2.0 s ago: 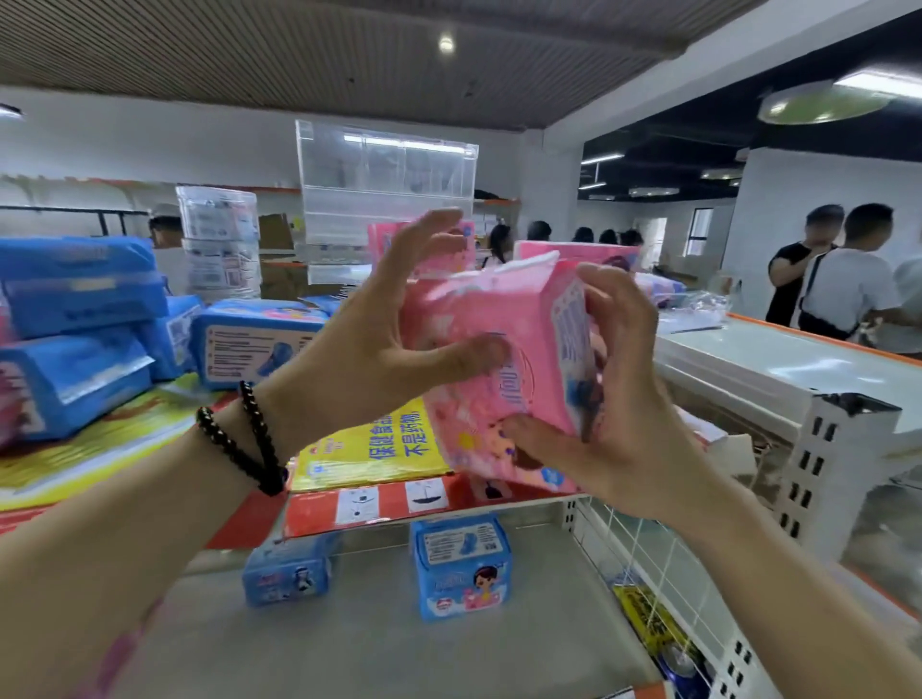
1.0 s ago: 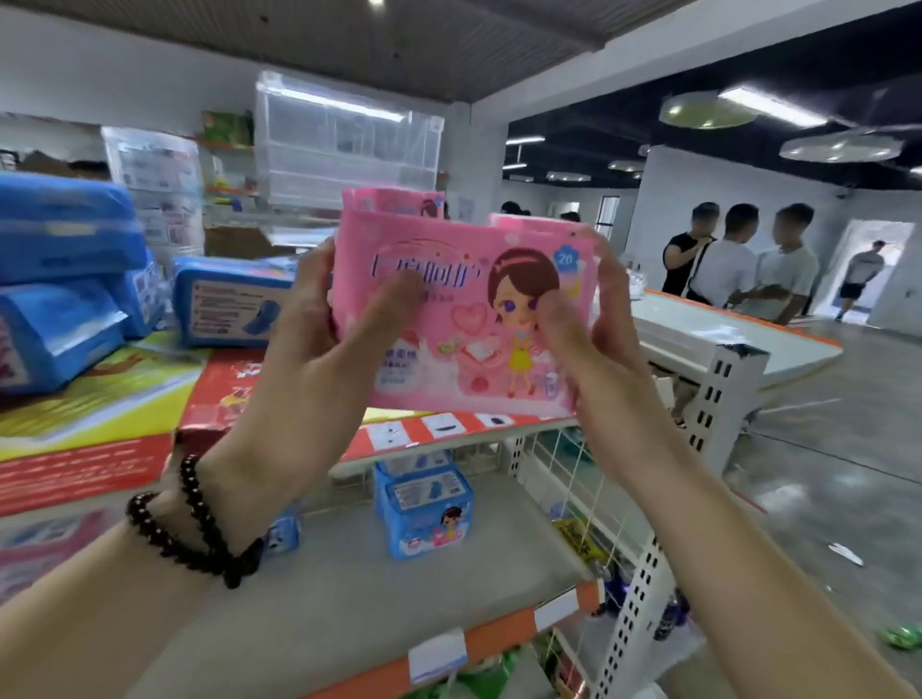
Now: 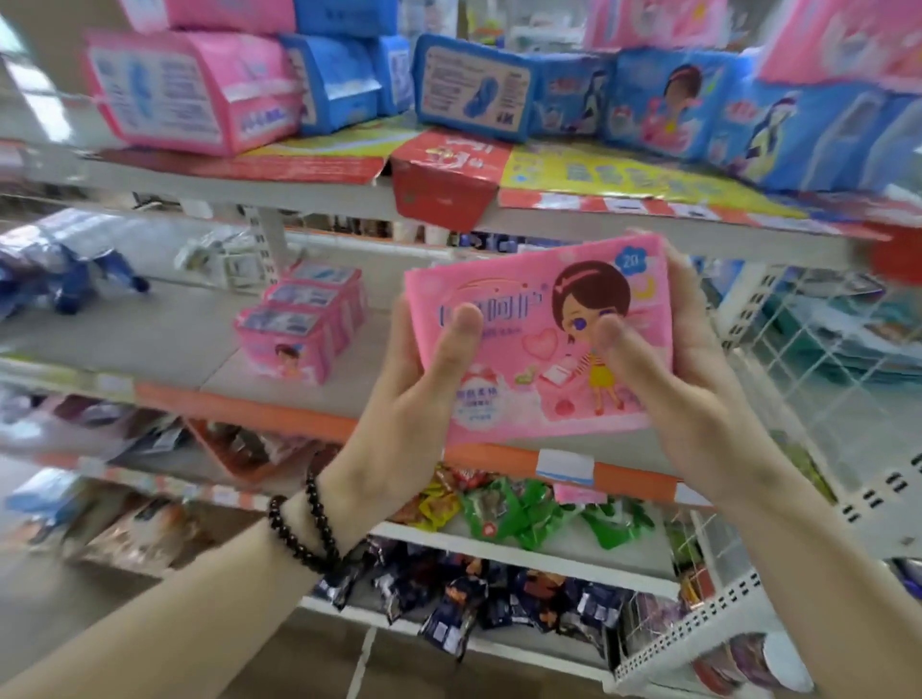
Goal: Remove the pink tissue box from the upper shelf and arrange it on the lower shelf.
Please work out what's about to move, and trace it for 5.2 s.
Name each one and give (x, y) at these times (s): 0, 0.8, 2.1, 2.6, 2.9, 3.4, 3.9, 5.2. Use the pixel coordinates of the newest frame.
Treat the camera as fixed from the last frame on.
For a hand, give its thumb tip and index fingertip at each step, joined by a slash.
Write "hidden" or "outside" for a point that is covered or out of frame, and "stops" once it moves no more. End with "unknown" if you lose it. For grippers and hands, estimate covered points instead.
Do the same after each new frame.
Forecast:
pink tissue pack with cartoon girl: (540, 343) (308, 387) (256, 365) (247, 353) (243, 358) (267, 356) (278, 365) (256, 361)
left hand: (464, 314)/(484, 294) (263, 362)/(300, 347) (221, 344)/(243, 334) (218, 377)/(228, 324) (214, 377)/(224, 336) (235, 378)/(243, 327) (245, 391)/(248, 348) (246, 385)/(248, 336)
right hand: (595, 321)/(608, 243) (328, 372)/(357, 328) (280, 371)/(291, 368) (245, 365)/(266, 342) (245, 368)/(271, 353) (260, 375)/(294, 347) (277, 389)/(312, 361) (241, 382)/(288, 330)

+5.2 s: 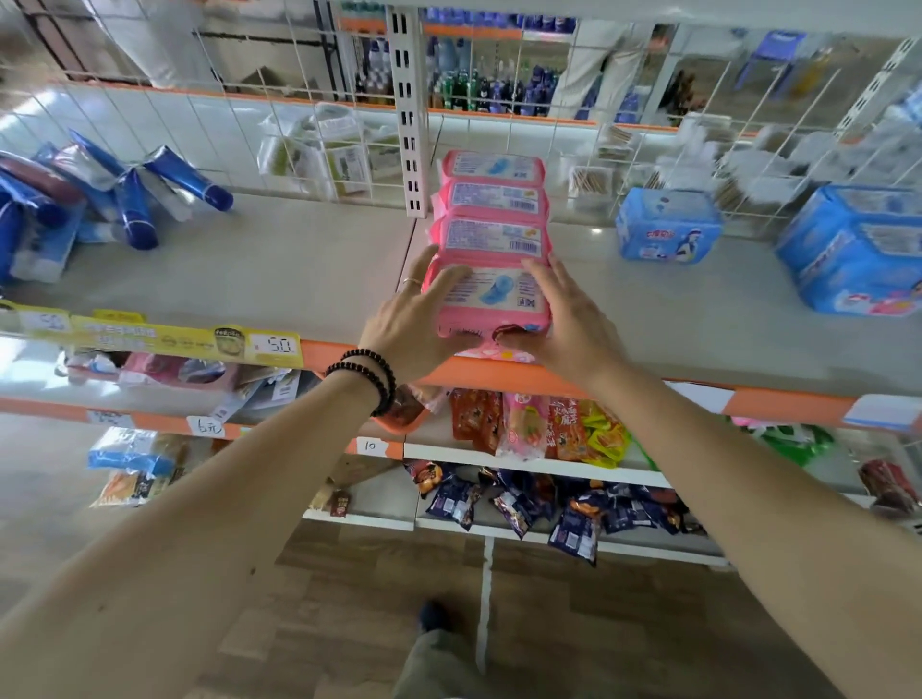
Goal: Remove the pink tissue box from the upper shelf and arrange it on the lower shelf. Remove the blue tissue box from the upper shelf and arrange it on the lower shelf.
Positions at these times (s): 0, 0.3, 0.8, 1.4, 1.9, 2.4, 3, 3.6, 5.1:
left hand: (482, 340)/(463, 270) (525, 383)/(466, 287) (851, 528)/(781, 403) outside outside unknown
right hand: (487, 338)/(520, 258) (573, 392)/(615, 287) (897, 518)/outside outside outside unknown

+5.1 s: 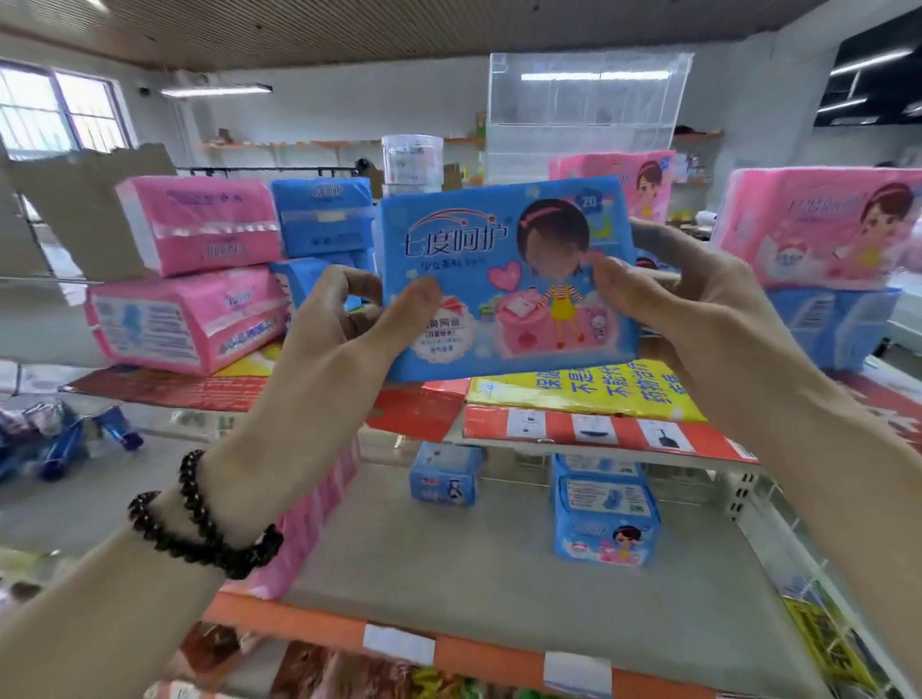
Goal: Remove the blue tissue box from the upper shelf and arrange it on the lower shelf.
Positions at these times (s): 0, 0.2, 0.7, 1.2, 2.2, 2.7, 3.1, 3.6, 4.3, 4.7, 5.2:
blue tissue pack with cartoon girl: (507, 280) (479, 335) (257, 632) outside (567, 612) (594, 589) (625, 569) (623, 562) (626, 555) stops
left hand: (437, 288)/(404, 291) (398, 351)/(388, 340) (218, 620)/(276, 551) outside/(407, 660) (535, 618)/(520, 594) (577, 617)/(553, 575) (597, 608)/(566, 564) (584, 596)/(560, 554) (590, 593)/(566, 550) (590, 583)/(565, 542) (590, 586)/(565, 541)
right hand: (606, 281)/(580, 221) (610, 340)/(584, 262) (416, 659)/(506, 500) outside/(584, 631) (611, 633)/(617, 581) (627, 629)/(635, 568) (637, 600)/(647, 544) (632, 586)/(644, 537) (644, 583)/(652, 528) (643, 576)/(650, 524) (644, 581)/(649, 532)

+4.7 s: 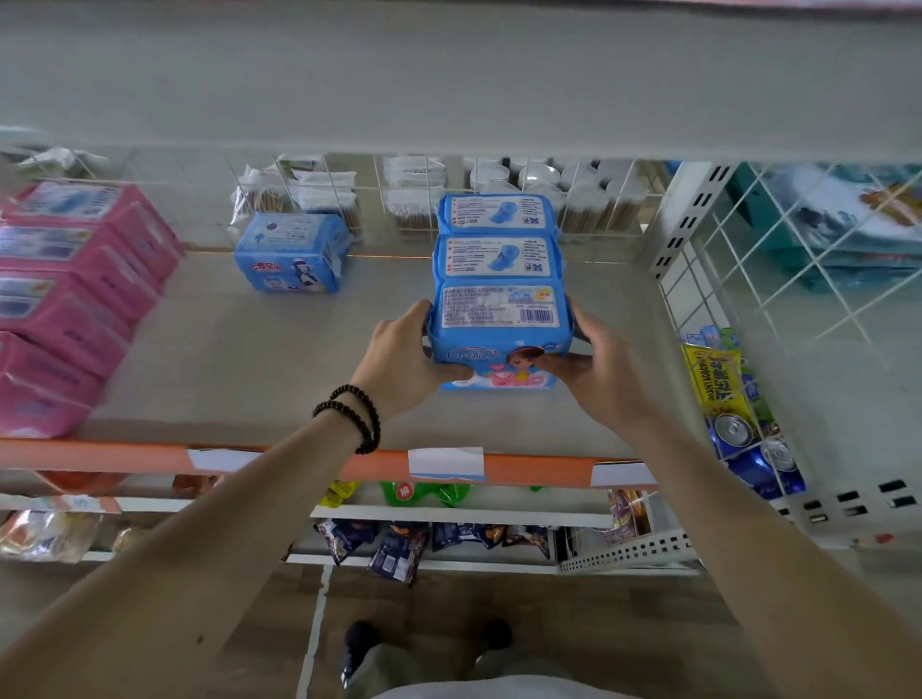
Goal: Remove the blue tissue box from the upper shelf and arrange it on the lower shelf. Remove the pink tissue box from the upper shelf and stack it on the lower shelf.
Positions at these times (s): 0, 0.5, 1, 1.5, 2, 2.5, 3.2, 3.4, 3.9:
blue tissue pack with cartoon girl: (500, 331) (499, 334) (499, 335) (497, 358) stops
left hand: (470, 369)/(442, 325) (470, 372)/(445, 324) (467, 374)/(439, 327) (437, 391)/(400, 357) (442, 426)/(405, 352) (338, 478)/(316, 362) unknown
right hand: (532, 354)/(551, 292) (534, 359)/(549, 301) (537, 358)/(554, 299) (538, 371)/(575, 309) (532, 405)/(598, 330) (394, 477)/(484, 362) unknown

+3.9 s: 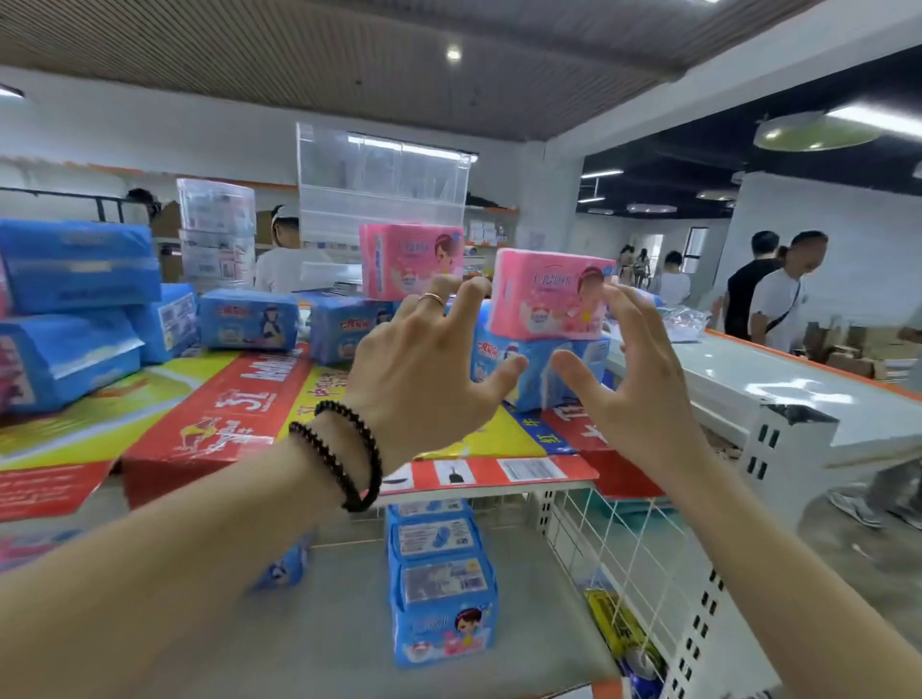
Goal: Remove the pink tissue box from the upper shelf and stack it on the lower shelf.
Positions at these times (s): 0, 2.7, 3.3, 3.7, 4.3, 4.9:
pink tissue pack with cartoon girl: (552, 294) outside outside outside outside outside
left hand: (523, 358)/(485, 284) outside outside outside outside outside
right hand: (557, 354)/(596, 288) outside outside outside outside outside

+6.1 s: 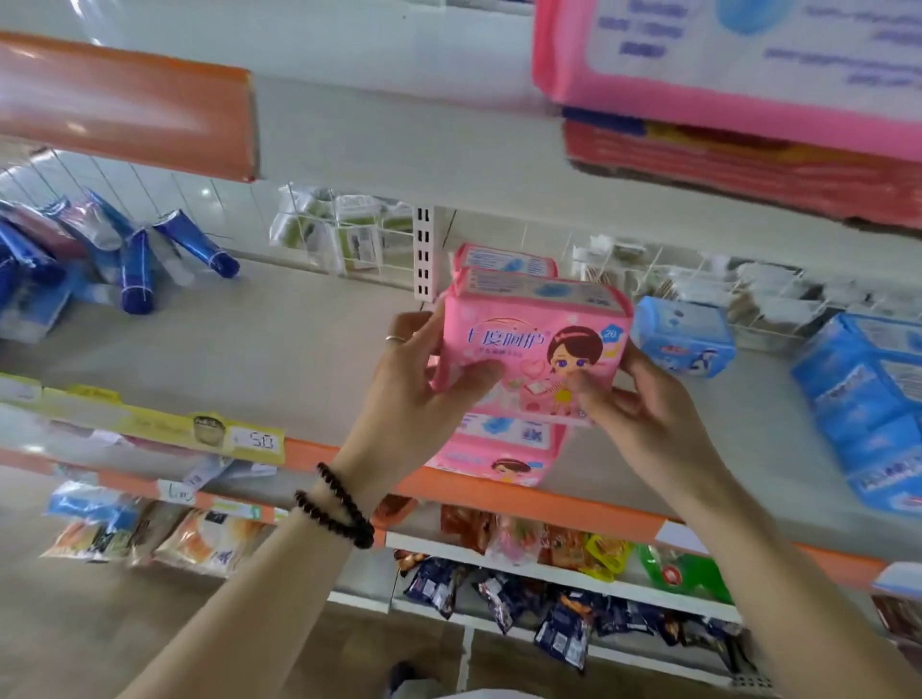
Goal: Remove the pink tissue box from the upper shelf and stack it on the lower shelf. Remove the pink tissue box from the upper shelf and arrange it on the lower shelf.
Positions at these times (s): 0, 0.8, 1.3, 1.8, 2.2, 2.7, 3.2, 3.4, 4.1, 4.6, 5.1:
pink tissue pack with cartoon girl: (532, 350) (516, 245) (503, 251) (503, 255) (515, 247) stops
left hand: (494, 368)/(492, 324) (480, 253)/(479, 231) (475, 240)/(471, 240) (481, 238)/(469, 245) (480, 243)/(454, 218) (501, 332)/(492, 269) (733, 510)/(697, 406) (908, 606)/(867, 465) unknown
right hand: (573, 380)/(570, 341) (537, 271)/(551, 252) (536, 250)/(544, 260) (541, 252)/(547, 256) (538, 264)/(590, 235) (529, 327)/(564, 262) (823, 513)/(828, 388) outside unknown

